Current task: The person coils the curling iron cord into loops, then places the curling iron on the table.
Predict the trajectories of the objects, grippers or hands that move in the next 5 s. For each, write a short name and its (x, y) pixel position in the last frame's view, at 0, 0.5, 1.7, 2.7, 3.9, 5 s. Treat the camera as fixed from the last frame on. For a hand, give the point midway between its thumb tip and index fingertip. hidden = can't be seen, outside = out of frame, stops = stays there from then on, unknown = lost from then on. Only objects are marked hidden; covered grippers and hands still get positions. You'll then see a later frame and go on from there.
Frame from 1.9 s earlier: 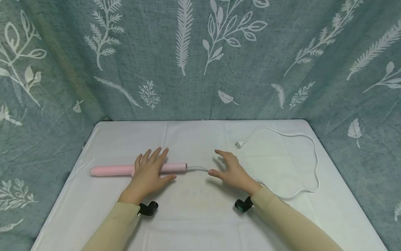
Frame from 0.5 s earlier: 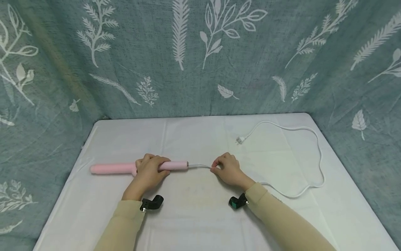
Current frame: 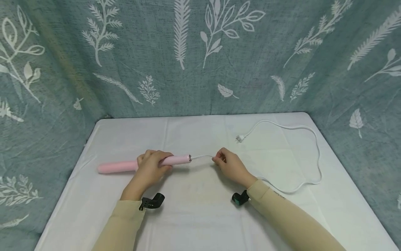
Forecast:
pink curling iron: (145, 165) (155, 160) (166, 162) (165, 158) (172, 163) (166, 157)
white power cord with plug: (318, 169) (304, 176) (297, 166) (282, 168) (279, 167) (270, 174)
left hand: (166, 161) (176, 152) (184, 161) (185, 155) (189, 163) (184, 154)
right hand: (206, 159) (197, 166) (196, 154) (199, 170) (203, 155) (198, 172)

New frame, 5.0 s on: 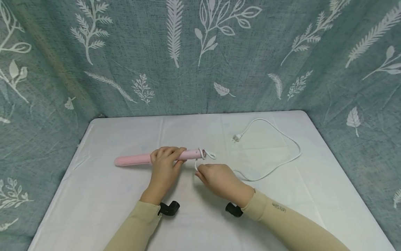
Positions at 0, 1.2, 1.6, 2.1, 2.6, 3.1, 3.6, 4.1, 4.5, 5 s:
pink curling iron: (160, 158) (162, 163) (161, 161) (160, 159) (159, 158) (159, 162) (160, 166) (161, 167) (159, 164) (156, 162)
white power cord with plug: (266, 175) (265, 179) (263, 177) (262, 171) (253, 178) (251, 174) (262, 169) (256, 166) (250, 170) (241, 174)
left hand: (179, 154) (179, 164) (179, 161) (178, 155) (177, 154) (178, 160) (179, 167) (177, 167) (176, 163) (173, 160)
right hand: (193, 173) (196, 167) (195, 169) (197, 174) (193, 177) (192, 167) (194, 152) (196, 152) (196, 160) (192, 169)

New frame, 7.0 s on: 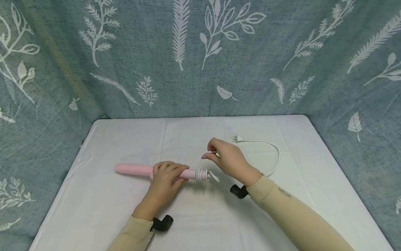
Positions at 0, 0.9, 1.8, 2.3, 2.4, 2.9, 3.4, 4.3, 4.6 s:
pink curling iron: (162, 172) (160, 167) (159, 163) (159, 165) (160, 166) (161, 170) (162, 171) (158, 167) (157, 164)
white power cord with plug: (214, 153) (212, 167) (196, 180) (195, 173) (198, 166) (200, 172) (201, 170) (192, 165) (192, 162)
left hand: (181, 172) (178, 166) (177, 160) (179, 162) (179, 163) (181, 169) (181, 171) (174, 165) (174, 161)
right hand: (199, 154) (198, 164) (192, 185) (191, 180) (192, 177) (192, 168) (195, 158) (191, 165) (187, 170)

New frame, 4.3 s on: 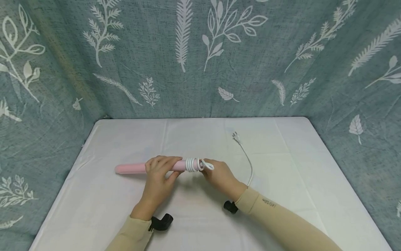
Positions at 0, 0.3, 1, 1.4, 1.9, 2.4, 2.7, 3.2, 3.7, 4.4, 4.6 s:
pink curling iron: (160, 167) (159, 165) (158, 159) (156, 157) (158, 161) (161, 168) (163, 173) (164, 171) (163, 165) (167, 162) (166, 161)
white power cord with plug: (193, 165) (193, 162) (191, 157) (190, 151) (195, 156) (198, 166) (200, 173) (198, 172) (196, 162) (201, 155) (200, 153)
left hand: (176, 165) (176, 161) (174, 153) (173, 149) (176, 155) (181, 166) (182, 173) (181, 172) (180, 162) (181, 155) (178, 155)
right hand: (192, 166) (189, 171) (190, 178) (187, 188) (189, 175) (189, 155) (193, 146) (198, 153) (194, 171) (197, 166) (197, 165)

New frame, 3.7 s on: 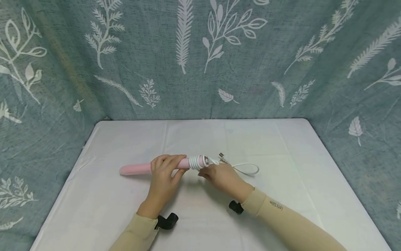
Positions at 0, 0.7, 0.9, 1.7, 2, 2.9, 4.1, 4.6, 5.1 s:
pink curling iron: (164, 166) (167, 163) (167, 162) (159, 161) (162, 165) (172, 175) (168, 166) (164, 164) (161, 170)
white power cord with plug: (196, 163) (202, 156) (201, 154) (195, 150) (200, 158) (209, 174) (200, 158) (197, 153) (198, 159)
left hand: (181, 163) (181, 156) (178, 156) (172, 154) (175, 160) (183, 174) (178, 162) (175, 158) (175, 163)
right hand: (194, 172) (198, 167) (198, 166) (197, 172) (195, 167) (202, 155) (199, 170) (199, 180) (194, 172)

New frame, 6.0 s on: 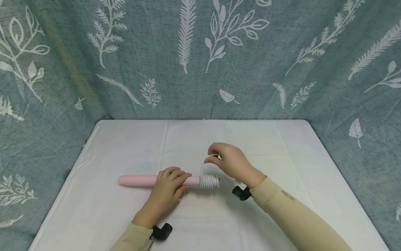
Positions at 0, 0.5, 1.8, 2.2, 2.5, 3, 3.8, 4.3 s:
pink curling iron: (169, 181) (171, 178) (158, 165) (152, 164) (154, 167) (162, 177) (176, 182) (171, 172)
white power cord with plug: (207, 181) (205, 177) (188, 152) (183, 148) (189, 153) (199, 174) (209, 185) (202, 165)
left hand: (183, 179) (182, 175) (168, 158) (164, 155) (168, 158) (178, 173) (187, 182) (181, 168)
right hand: (199, 158) (200, 161) (195, 180) (194, 191) (191, 188) (194, 170) (205, 161) (198, 173)

